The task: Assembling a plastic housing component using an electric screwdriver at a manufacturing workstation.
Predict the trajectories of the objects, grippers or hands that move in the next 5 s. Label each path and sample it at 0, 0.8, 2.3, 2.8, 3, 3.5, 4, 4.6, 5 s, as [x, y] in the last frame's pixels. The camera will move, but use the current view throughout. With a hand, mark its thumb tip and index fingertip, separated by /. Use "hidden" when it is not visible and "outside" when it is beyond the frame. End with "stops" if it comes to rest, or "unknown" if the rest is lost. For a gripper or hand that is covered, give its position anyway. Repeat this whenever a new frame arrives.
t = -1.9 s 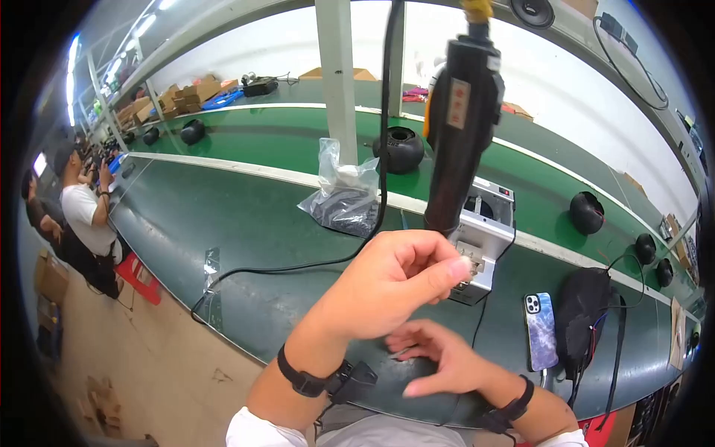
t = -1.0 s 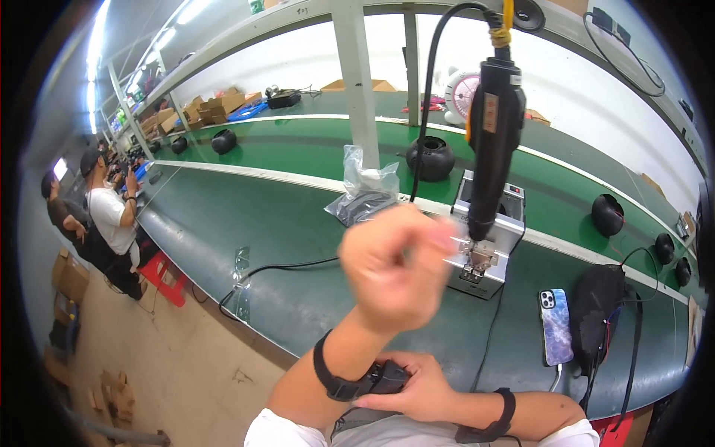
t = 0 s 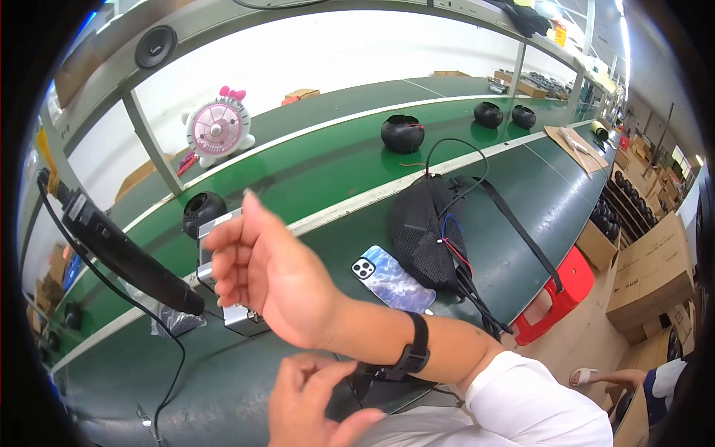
left hand: [382, 408]/[345, 367] [416, 388]/[372, 366] [316, 248]/[332, 260] [408, 263]/[391, 269] [399, 263]/[383, 270] [355, 259]/[350, 277] [310, 244]/[334, 258] [303, 243]/[310, 256] [373, 191]/[349, 186]
right hand: [251, 199]/[208, 248] [237, 292]/[262, 300] [495, 345]/[492, 347] [518, 345]/[516, 346] [508, 341]/[507, 342] [487, 340]/[486, 339] [468, 325]/[470, 324] [440, 333]/[439, 330] [343, 381]/[357, 340]

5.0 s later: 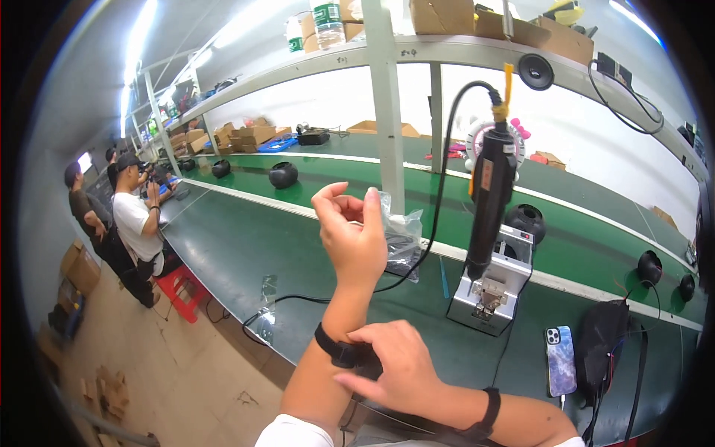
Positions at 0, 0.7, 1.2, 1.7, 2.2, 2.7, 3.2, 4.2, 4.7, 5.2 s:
left hand: [371, 191]/[346, 187] [474, 253]/[475, 241] [331, 167]/[351, 173] [450, 182]/[444, 177] [630, 368]/[624, 322] [613, 427]/[614, 402] [626, 416]/[616, 414] [594, 367]/[567, 318] [596, 363]/[624, 352] [545, 372]/[567, 370]
right hand: [342, 382]/[355, 341] [372, 366]/[389, 355] [392, 375]/[399, 364] [373, 371]/[378, 363] [425, 377]/[416, 379] [446, 412]/[456, 406] [404, 382]/[419, 391] [530, 339]/[501, 336] unknown

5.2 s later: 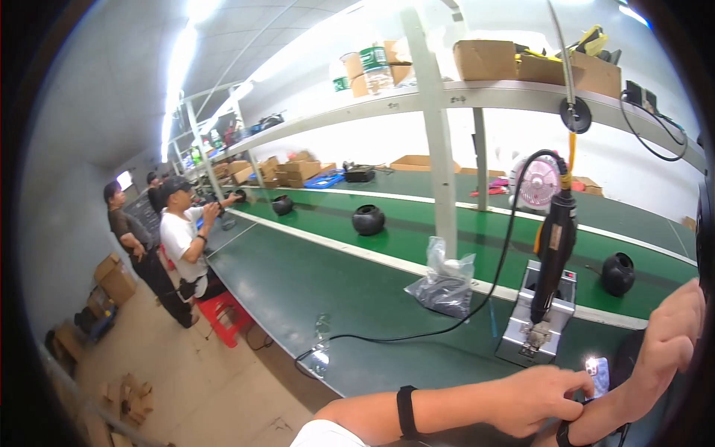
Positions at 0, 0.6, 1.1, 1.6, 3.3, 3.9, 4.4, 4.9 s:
round black plastic housing: [368, 219] [368, 219] [368, 219] [368, 219] [368, 219] [409, 222] [407, 219] [402, 268]
left hand: [553, 418]/[573, 417] [532, 405]/[559, 401] [522, 413]/[557, 402] [550, 415]/[549, 408] [376, 279]/[368, 279] [415, 231]/[396, 213] [410, 232]/[395, 220] [375, 319]/[378, 266]

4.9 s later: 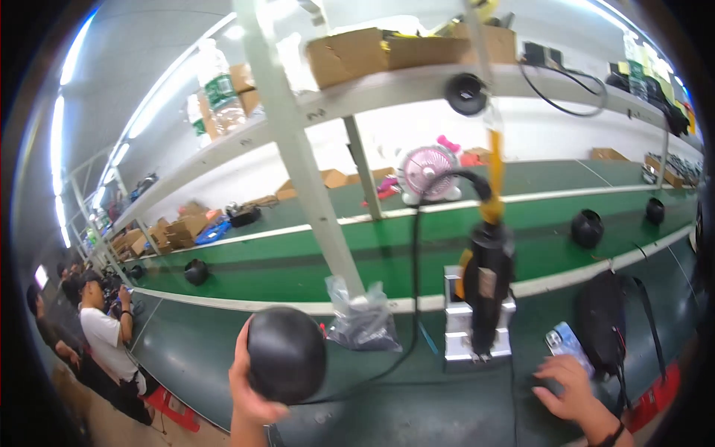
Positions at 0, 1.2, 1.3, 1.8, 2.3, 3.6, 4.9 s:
black electric screwdriver: [487, 282] [487, 282] [487, 282] [487, 282] [487, 282] [495, 277] [486, 317]
round black plastic housing: [285, 354] [483, 408] [483, 407] [491, 411] [473, 406] [471, 411] [476, 411]
left hand: [288, 405]/[267, 343] [446, 397]/[489, 392] [440, 394]/[487, 389] [472, 434]/[476, 413] [451, 402]/[408, 379] [476, 273]/[484, 273] [485, 347]/[476, 313]
right hand: [536, 394]/[540, 376] [591, 369]/[509, 354] [586, 358]/[509, 349] [543, 431]/[502, 357] [487, 441]/[487, 384] [491, 446]/[492, 385] [483, 445]/[494, 382]

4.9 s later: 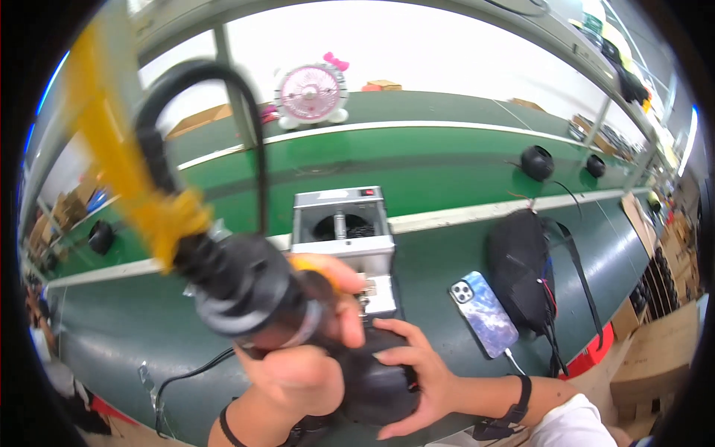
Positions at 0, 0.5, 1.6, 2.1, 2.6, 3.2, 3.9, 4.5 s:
black electric screwdriver: [279, 304] [277, 276] [278, 278] [209, 332] [186, 265] [220, 246] [139, 244] [185, 235]
round black plastic housing: [378, 378] [368, 375] [365, 375] [367, 392] [408, 420] [407, 425] [396, 411] [385, 409]
left hand: [263, 388]/[325, 272] [242, 326]/[310, 256] [204, 322]/[307, 243] [84, 393]/[228, 221] [74, 231]/[194, 170] [104, 254]/[230, 188] [126, 283]/[169, 187] [115, 204]/[209, 173]
right hand: [385, 435]/[381, 362] [367, 427]/[373, 351] [366, 433]/[374, 348] outside/[376, 366] outside/[414, 430] outside/[415, 440] outside/[390, 396] outside/[382, 376]

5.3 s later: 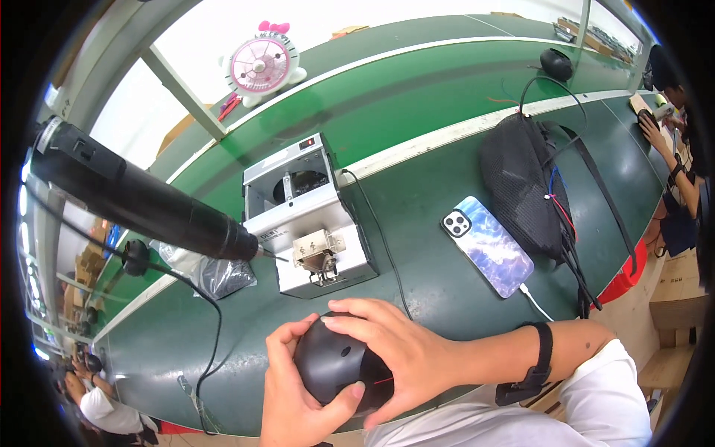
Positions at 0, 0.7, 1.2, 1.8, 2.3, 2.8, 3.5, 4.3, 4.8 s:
round black plastic housing: [344, 364] [355, 359] [419, 234] [382, 108] [406, 95] stops
left hand: [366, 386]/[307, 324] [298, 334]/[317, 308] [277, 354]/[249, 330] [284, 389]/[267, 396] [279, 374]/[268, 392] [352, 363]/[288, 349] [145, 346]/[214, 339] [266, 252]/[269, 273] [291, 266]/[280, 277]
right hand: [373, 417]/[333, 317] [391, 408]/[336, 311] [445, 317]/[437, 148] [378, 123]/[387, 77] [357, 127]/[362, 81] [308, 352]/[301, 350] [350, 248]/[346, 263] [414, 229]/[415, 240] [416, 224]/[419, 235]

